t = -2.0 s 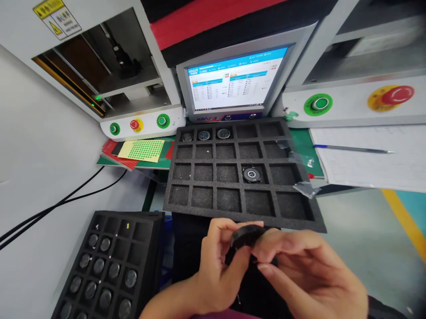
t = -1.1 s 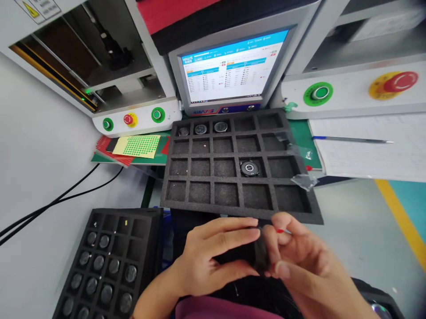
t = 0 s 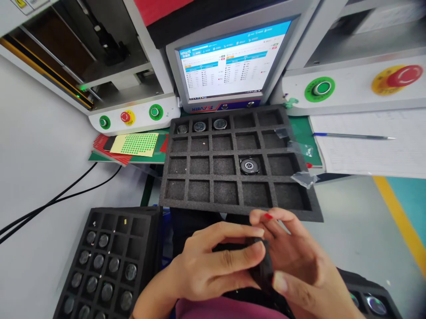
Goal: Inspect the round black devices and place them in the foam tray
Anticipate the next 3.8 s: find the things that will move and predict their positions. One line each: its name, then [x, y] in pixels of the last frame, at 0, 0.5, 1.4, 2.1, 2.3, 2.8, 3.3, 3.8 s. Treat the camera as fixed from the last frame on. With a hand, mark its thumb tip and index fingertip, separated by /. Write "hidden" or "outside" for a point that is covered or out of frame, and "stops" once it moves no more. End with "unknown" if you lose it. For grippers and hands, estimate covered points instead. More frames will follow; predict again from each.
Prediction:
round black smartwatch body: [264, 264] [253, 251] [266, 244] [248, 251] [252, 260] [248, 251] [286, 231] [215, 142]
left hand: [263, 292]/[277, 249] [256, 263]/[268, 228] [265, 273]/[275, 230] [259, 262]/[270, 245] [254, 263]/[265, 257] [240, 253]/[254, 237] [249, 237]/[262, 215] [205, 150]/[211, 145]
right hand: [273, 273]/[268, 219] [261, 248]/[273, 223] [266, 243]/[282, 237] [261, 254]/[294, 247] [257, 265]/[302, 284] [245, 240]/[271, 246] [260, 234]/[288, 235] [308, 187]/[298, 190]

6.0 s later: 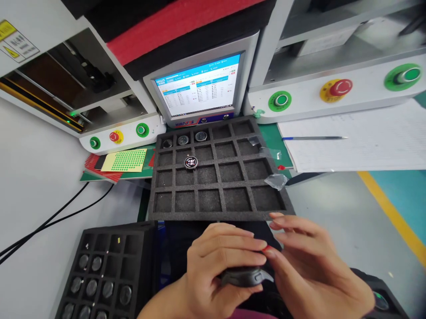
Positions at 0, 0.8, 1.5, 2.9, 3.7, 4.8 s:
round black smartwatch body: [245, 276] [245, 236] [224, 222] [166, 210] [150, 159] [150, 158]
left hand: [271, 297]/[270, 266] [249, 258]/[254, 214] [226, 228]/[236, 207] [163, 203]/[179, 199] [143, 156]/[147, 156] [144, 157]/[146, 153]
right hand: [263, 240]/[275, 238] [264, 245]/[261, 254] [259, 226]/[259, 236] [207, 145]/[208, 146] [160, 156]/[160, 155] [158, 158]/[161, 154]

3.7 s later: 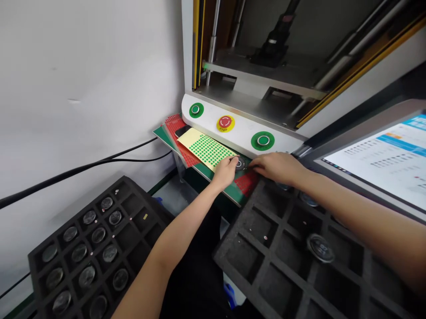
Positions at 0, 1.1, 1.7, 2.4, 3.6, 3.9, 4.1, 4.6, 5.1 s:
left hand: [239, 155]/[241, 158] [240, 159]/[244, 156] [253, 151]/[257, 159] unknown
right hand: [252, 170]/[251, 167] [250, 170]/[255, 168] [311, 188]/[307, 197] unknown

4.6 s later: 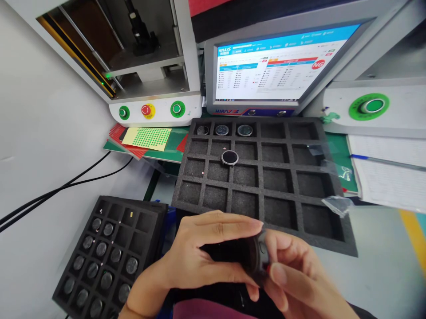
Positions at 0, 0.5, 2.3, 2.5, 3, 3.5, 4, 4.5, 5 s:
round black smartwatch body: [256, 256] [255, 255] [276, 261] [278, 272] [271, 280] [274, 283] [260, 270] [303, 246] [336, 201]
left hand: [271, 298]/[269, 227] [267, 304]/[267, 222] [276, 272]/[277, 266] [279, 279]/[276, 276] [268, 293]/[248, 288] [272, 282]/[248, 279] [250, 263]/[267, 272] [265, 213]/[285, 240] [221, 165]/[236, 161]
right hand: [265, 268]/[269, 280] [277, 267]/[264, 231] [300, 283]/[276, 255] [271, 274]/[270, 266] unknown

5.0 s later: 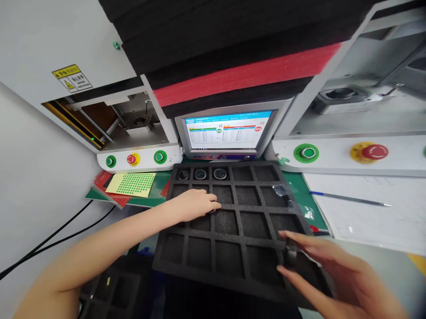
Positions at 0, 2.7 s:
round black smartwatch body: [300, 264] outside
right hand: [285, 264]/[302, 251] outside/[401, 142]

